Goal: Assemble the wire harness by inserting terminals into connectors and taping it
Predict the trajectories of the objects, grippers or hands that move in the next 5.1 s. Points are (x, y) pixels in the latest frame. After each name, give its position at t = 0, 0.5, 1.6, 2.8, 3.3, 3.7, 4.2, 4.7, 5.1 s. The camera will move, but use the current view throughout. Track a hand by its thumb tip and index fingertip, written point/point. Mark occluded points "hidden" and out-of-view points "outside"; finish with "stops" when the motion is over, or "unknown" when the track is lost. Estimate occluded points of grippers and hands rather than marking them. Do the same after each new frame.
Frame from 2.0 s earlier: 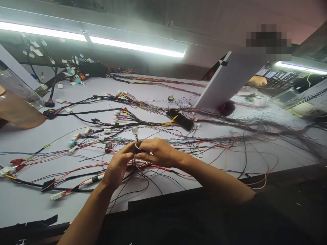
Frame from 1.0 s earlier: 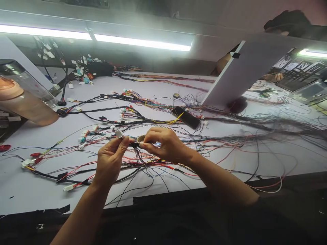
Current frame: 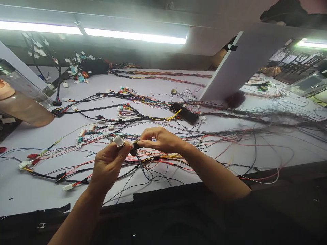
black tape roll: (134, 149) (128, 155) (144, 147) (130, 147) (129, 158) (145, 152) (146, 150) (133, 159) (131, 159)
wire harness with white connectors: (137, 158) (137, 159) (131, 159) (133, 160) (129, 157) (133, 159) (135, 159) (138, 161) (134, 158)
left hand: (130, 147)/(129, 146) (135, 144)/(133, 146) (122, 139)/(121, 137) (129, 142)/(124, 136) (130, 140)/(127, 136) (128, 143)/(124, 140) (134, 150)/(132, 148) (138, 153)/(139, 152) (133, 143)/(130, 140)
right hand: (138, 146)/(143, 148) (132, 152)/(132, 155) (143, 143)/(142, 143) (129, 167)/(136, 144) (133, 155)/(129, 152) (146, 147)/(147, 148) (146, 148)/(148, 148) (135, 160)/(137, 154) (138, 159)/(130, 154)

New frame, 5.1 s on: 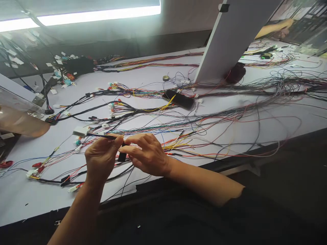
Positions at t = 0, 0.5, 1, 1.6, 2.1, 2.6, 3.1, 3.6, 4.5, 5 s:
black tape roll: (122, 156) (138, 145) (136, 143) (130, 149) (121, 155) (136, 146) (135, 145) (125, 148) (138, 148) (138, 140)
wire harness with white connectors: (125, 154) (129, 154) (130, 154) (134, 156) (125, 158) (127, 157) (129, 158) (132, 156) (131, 156) (135, 153)
left hand: (121, 139)/(119, 137) (119, 143)/(117, 141) (124, 148)/(123, 148) (126, 146)/(127, 146) (120, 138)/(119, 138) (116, 143)/(115, 141) (123, 148)/(124, 148) (122, 139)/(124, 141) (129, 144)/(130, 143) (131, 146)/(131, 143)
right hand: (130, 154)/(121, 151) (136, 141)/(139, 142) (137, 143)/(135, 152) (134, 153)/(147, 164) (125, 150)/(120, 149) (134, 141)/(138, 141) (138, 142)/(138, 146) (140, 144)/(136, 139) (137, 143)/(136, 141) (139, 140)/(140, 136)

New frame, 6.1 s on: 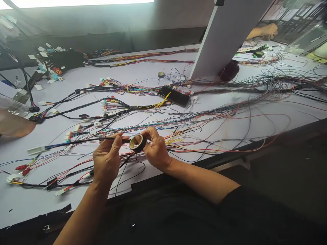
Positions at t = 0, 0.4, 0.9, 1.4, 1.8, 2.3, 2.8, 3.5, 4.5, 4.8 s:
black tape roll: (137, 142) (136, 141) (130, 141) (133, 151) (139, 143) (138, 138) (133, 143) (141, 141) (138, 136) (141, 141)
wire harness with white connectors: (128, 151) (129, 152) (131, 151) (126, 153) (129, 151) (133, 149) (133, 150) (130, 150) (136, 149) (136, 148)
left hand: (121, 138)/(122, 135) (125, 145)/(125, 143) (126, 140)/(127, 139) (125, 134)/(123, 134) (129, 140)/(127, 135) (132, 146)/(131, 144) (129, 138)/(127, 136) (124, 135)/(123, 134) (134, 140)/(133, 139) (134, 139)/(134, 138)
right hand: (137, 138)/(141, 138) (139, 138)/(140, 140) (144, 138)/(139, 132) (133, 143)/(128, 145) (137, 137)/(140, 136) (143, 138)/(140, 134) (143, 140)/(137, 135) (142, 136)/(143, 137) (141, 139)/(139, 141) (141, 141)/(137, 142)

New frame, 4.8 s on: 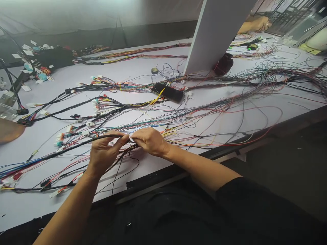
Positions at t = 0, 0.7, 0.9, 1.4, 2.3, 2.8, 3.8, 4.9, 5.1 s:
black tape roll: (133, 140) (131, 143) (136, 140) (136, 136) hidden hidden (140, 98) stops
wire harness with white connectors: (129, 147) (123, 148) (125, 149) (130, 145) (132, 144) (128, 143) (132, 145) (122, 157) (115, 158)
left hand: (126, 138)/(126, 137) (120, 132)/(119, 133) (122, 136)/(122, 133) (128, 140)/(128, 140) (128, 143)/(129, 143) (125, 143)/(124, 141) (123, 140)/(125, 131) (59, 152)/(69, 152) (59, 142)/(67, 144)
right hand: (134, 140)/(130, 141) (132, 137)/(133, 139) (134, 135)/(139, 137) (140, 138)/(134, 124) (131, 140)/(135, 139) (127, 136)/(129, 135) (133, 133)/(133, 130) (124, 153)/(121, 147) (115, 155)/(114, 155)

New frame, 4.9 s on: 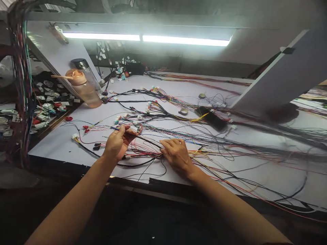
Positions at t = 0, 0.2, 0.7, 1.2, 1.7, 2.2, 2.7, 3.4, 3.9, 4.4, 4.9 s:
wire harness with white connectors: (156, 151) (150, 149) (147, 146) (152, 154) (157, 155) (164, 155) (159, 157) (164, 155) (149, 156) stops
left hand: (124, 125)/(129, 127) (128, 118)/(132, 122) (128, 117)/(132, 121) (119, 136)/(122, 134) (116, 166)/(122, 160) (140, 182)/(143, 173) (144, 187)/(147, 171) (147, 170)/(150, 151) (147, 162)/(152, 158) (141, 165)/(150, 161) (140, 162)/(149, 159)
right hand: (160, 149)/(159, 143) (153, 146)/(151, 146) (146, 143)/(149, 141) (149, 145)/(146, 148) (165, 154)/(158, 146) (162, 185)/(157, 182) (153, 179)/(156, 180) (148, 189)/(150, 184) (182, 174)/(176, 175) (220, 147)/(214, 151) unknown

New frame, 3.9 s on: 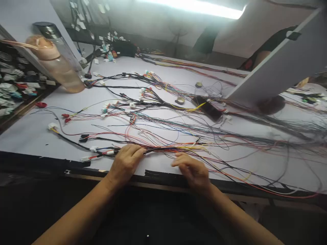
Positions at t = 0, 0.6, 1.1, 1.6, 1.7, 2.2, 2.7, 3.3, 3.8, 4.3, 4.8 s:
wire harness with white connectors: (143, 148) (144, 150) (143, 151) (142, 150) (141, 148) (140, 148) (139, 149) (136, 146) (135, 146) (134, 148) (134, 151)
left hand: (142, 154)/(147, 151) (134, 158)/(144, 154) (133, 156)/(143, 152) (129, 156)/(132, 147) (128, 156)/(128, 144) (124, 155)/(126, 152) (117, 159)/(127, 155) (124, 149)/(121, 135) (120, 152)/(125, 150) (117, 156)/(123, 153) (117, 156)/(124, 152)
right hand: (180, 166)/(174, 167) (220, 137)/(213, 142) unknown

